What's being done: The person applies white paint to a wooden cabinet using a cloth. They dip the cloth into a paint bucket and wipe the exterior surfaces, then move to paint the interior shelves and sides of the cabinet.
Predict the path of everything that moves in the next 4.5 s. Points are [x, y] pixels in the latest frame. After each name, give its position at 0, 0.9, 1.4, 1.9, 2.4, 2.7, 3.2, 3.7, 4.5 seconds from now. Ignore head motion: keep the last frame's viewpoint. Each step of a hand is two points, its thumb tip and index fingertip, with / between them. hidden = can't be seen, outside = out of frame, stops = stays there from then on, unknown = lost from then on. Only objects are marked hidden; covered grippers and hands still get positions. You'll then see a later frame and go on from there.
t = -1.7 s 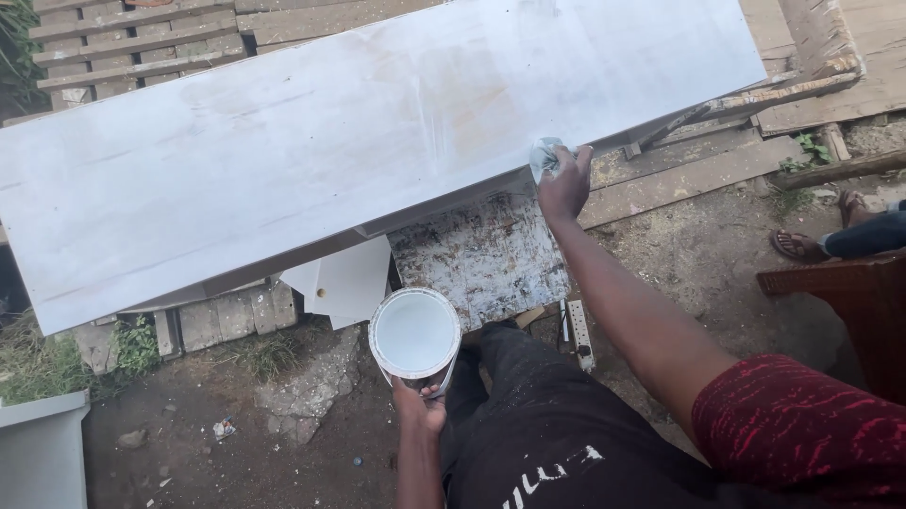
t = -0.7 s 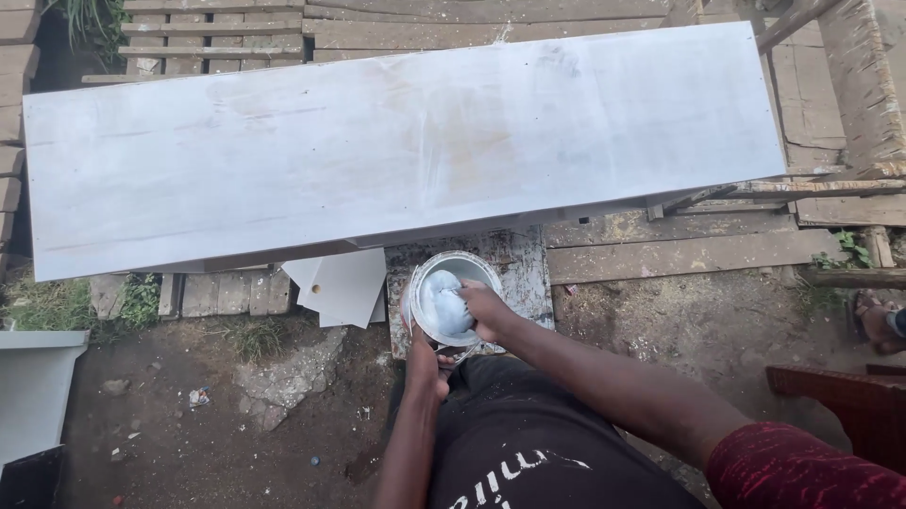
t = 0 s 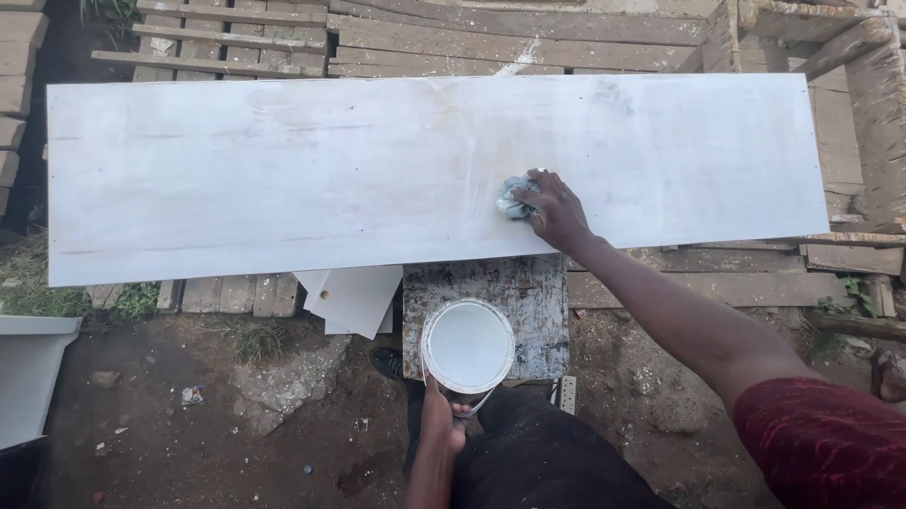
white paint bucket with wire handle: [467, 349] [340, 405] [351, 384] [355, 376] [352, 380] [366, 365] [389, 347] [425, 328] [451, 334]
paint-soaked bunched cloth: [517, 198] [517, 84] [499, 175] [476, 248] [533, 107] [526, 222] [456, 181] [451, 308] [466, 322]
left hand: [428, 371]/[446, 373] [332, 444]/[349, 436] [341, 422]/[361, 414] [344, 419]/[362, 410] [340, 418]/[362, 411] [347, 405]/[370, 403] [366, 380]/[390, 378] [388, 345]/[416, 358] [413, 348]/[435, 366]
right hand: [524, 208]/[515, 188] [532, 100]/[521, 76] [517, 181]/[498, 165] [487, 256]/[472, 242] [547, 132]/[535, 111] [537, 227]/[520, 215] [471, 195]/[459, 175] [467, 319]/[454, 294] [459, 320]/[450, 292]

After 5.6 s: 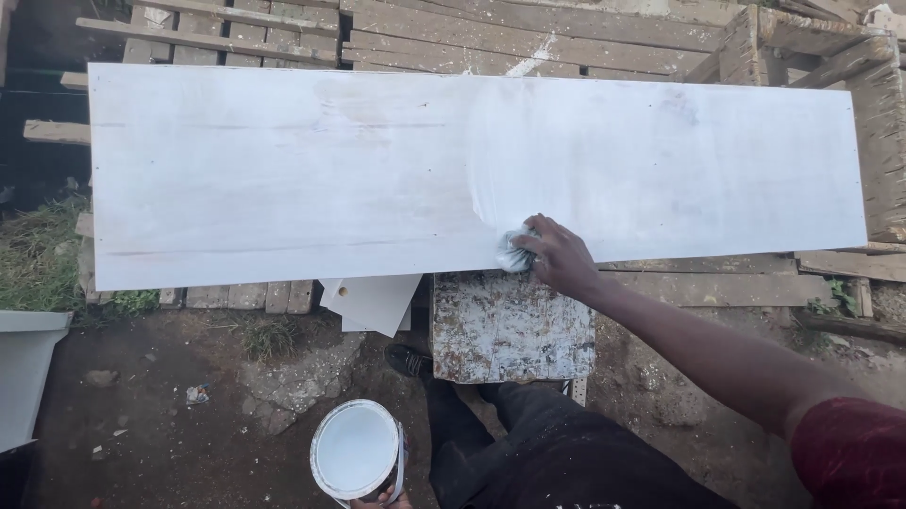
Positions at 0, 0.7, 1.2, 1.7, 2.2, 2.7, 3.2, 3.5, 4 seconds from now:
white paint bucket with wire handle: [357, 450] [377, 399] [365, 426] [356, 435] [361, 398] [379, 371] [410, 374] [459, 408] [470, 419]
paint-soaked bunched cloth: [517, 249] [484, 207] [452, 261] [489, 199] [412, 108] [403, 84] [439, 367] [445, 396] [472, 415]
left hand: [371, 489]/[354, 484] [370, 441]/[388, 432] [364, 464]/[376, 456] [354, 474]/[364, 461] [353, 436]/[382, 425] [358, 406]/[381, 399] [382, 402]/[408, 413] [421, 435]/[444, 449] [438, 447]/[461, 457]
right hand: [531, 254]/[514, 236] [497, 215]/[483, 198] [465, 258]/[449, 248] [495, 206]/[487, 189] [434, 130]/[424, 111] [435, 85]/[431, 80] [453, 381]/[438, 363] [452, 407]/[452, 405] [483, 414]/[475, 395]

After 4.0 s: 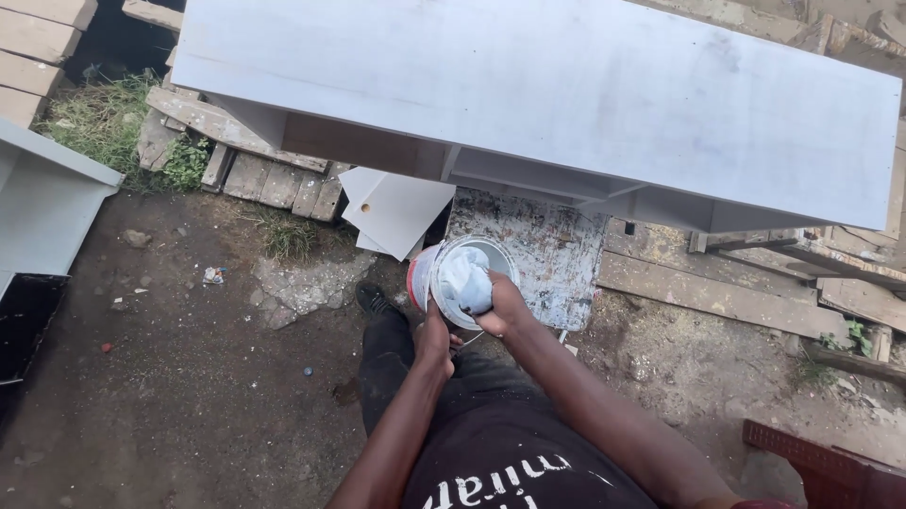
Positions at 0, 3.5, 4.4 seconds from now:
white paint bucket with wire handle: [463, 283] [241, 328] [272, 227]
paint-soaked bunched cloth: [466, 279] outside [556, 169]
left hand: [429, 293]/[447, 319] [226, 358]/[244, 355] [241, 256]/[269, 260]
right hand: [476, 274]/[472, 266] outside [549, 172]/[568, 182]

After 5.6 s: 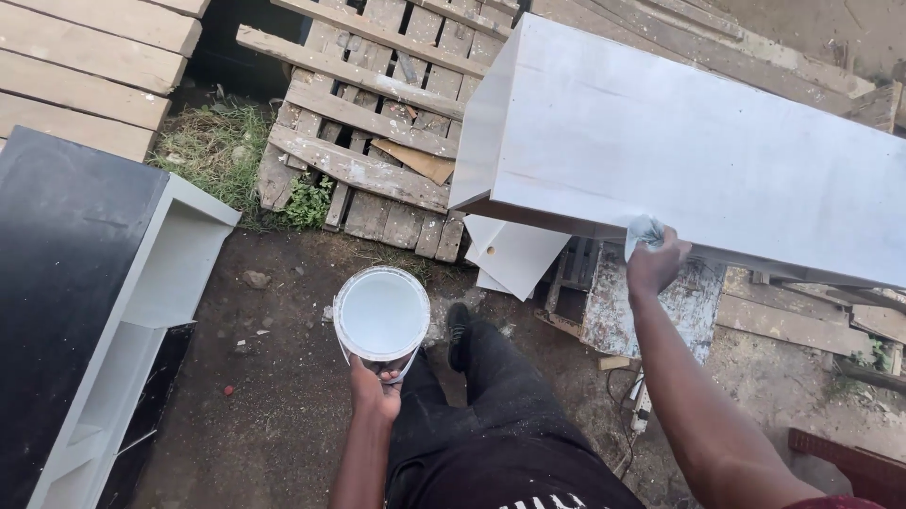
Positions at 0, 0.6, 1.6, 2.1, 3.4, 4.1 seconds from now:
white paint bucket with wire handle: [382, 315] [457, 290] [465, 278] [324, 269] [319, 274] [310, 288]
paint-soaked bunched cloth: [644, 235] [444, 290] [624, 244] [575, 77] [563, 38] [533, 10]
left hand: [350, 350]/[378, 363] [424, 308]/[449, 330] [427, 299]/[448, 308] [305, 297]/[329, 301] [304, 299]/[318, 297] [297, 318]/[314, 316]
right hand: [628, 243]/[642, 230] [465, 297]/[447, 292] [643, 246]/[627, 221] [595, 98]/[588, 71] [562, 53]/[569, 37] [542, 36]/[535, 14]

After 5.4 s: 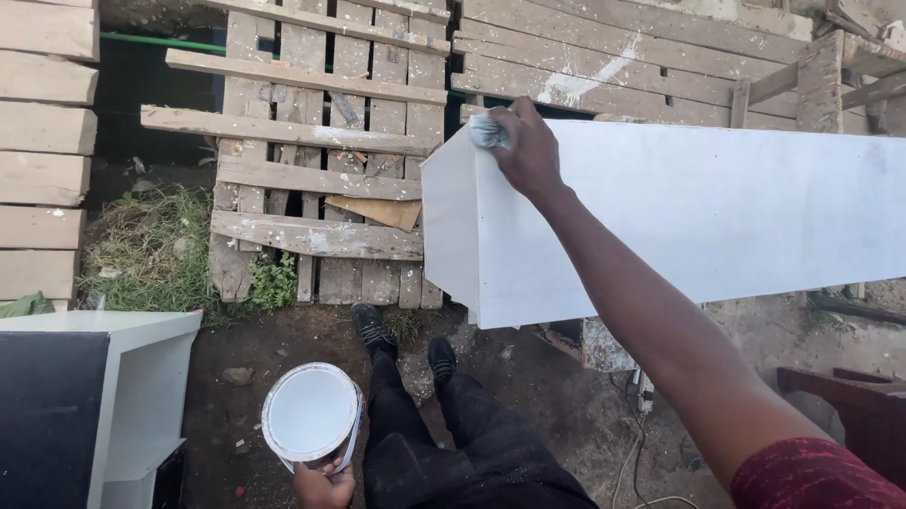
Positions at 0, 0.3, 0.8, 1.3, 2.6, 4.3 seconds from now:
white paint bucket with wire handle: [311, 414] [303, 424] [302, 436] [297, 444] [307, 414] hidden
paint-soaked bunched cloth: [487, 131] [457, 188] [470, 136] [478, 267] [471, 283] [429, 160]
left hand: [299, 458]/[315, 449] [299, 463]/[315, 446] [302, 470]/[316, 450] [301, 479]/[314, 458] [302, 453]/[322, 435] unknown
right hand: [493, 139]/[487, 120] [469, 189]/[461, 190] [476, 133]/[475, 137] [477, 261]/[478, 260] [488, 272]/[469, 267] [426, 161]/[429, 154]

